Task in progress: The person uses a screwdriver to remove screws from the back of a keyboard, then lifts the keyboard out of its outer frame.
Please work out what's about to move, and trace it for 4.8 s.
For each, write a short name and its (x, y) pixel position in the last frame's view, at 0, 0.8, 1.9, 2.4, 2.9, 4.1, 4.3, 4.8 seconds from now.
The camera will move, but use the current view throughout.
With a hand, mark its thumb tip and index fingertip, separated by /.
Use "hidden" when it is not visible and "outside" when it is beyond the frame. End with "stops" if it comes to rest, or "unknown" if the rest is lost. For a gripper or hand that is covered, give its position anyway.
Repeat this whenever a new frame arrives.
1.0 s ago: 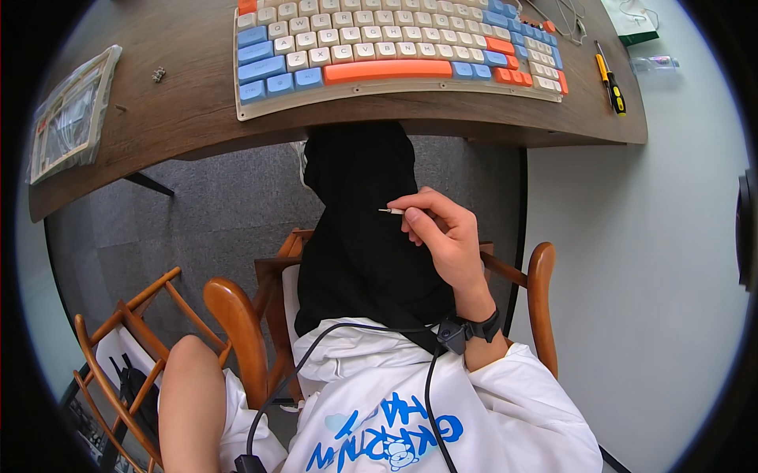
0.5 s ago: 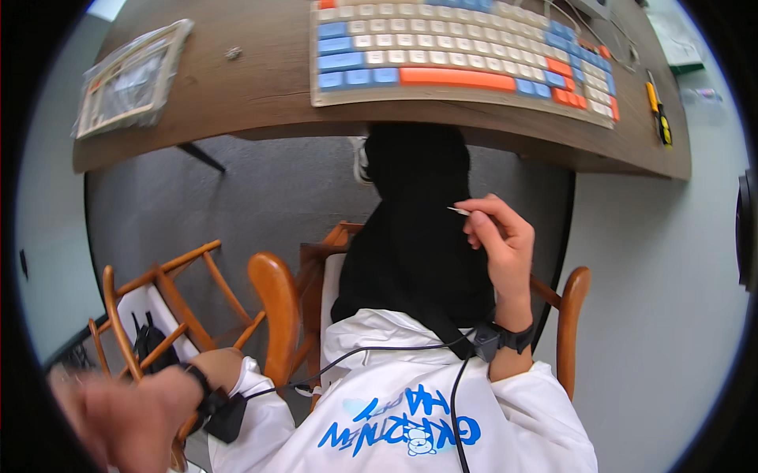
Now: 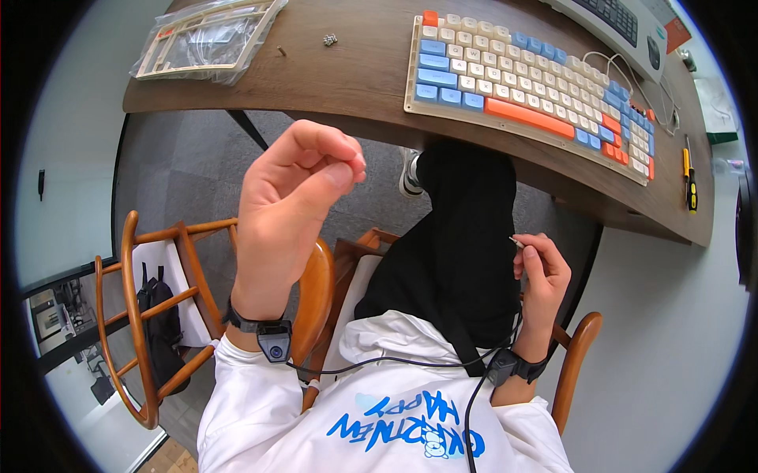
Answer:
small silver screwdriver bit: (507, 239) (518, 244) hidden hidden (518, 244) (525, 246) (524, 247) (530, 249)
left hand: (337, 170)/(343, 155) (400, 222)/(388, 192) (407, 224)/(390, 211) (407, 235)/(391, 215) (371, 188)/(342, 182) (218, 121)/(211, 129) (194, 116)/(191, 120) (189, 119)/(200, 122)

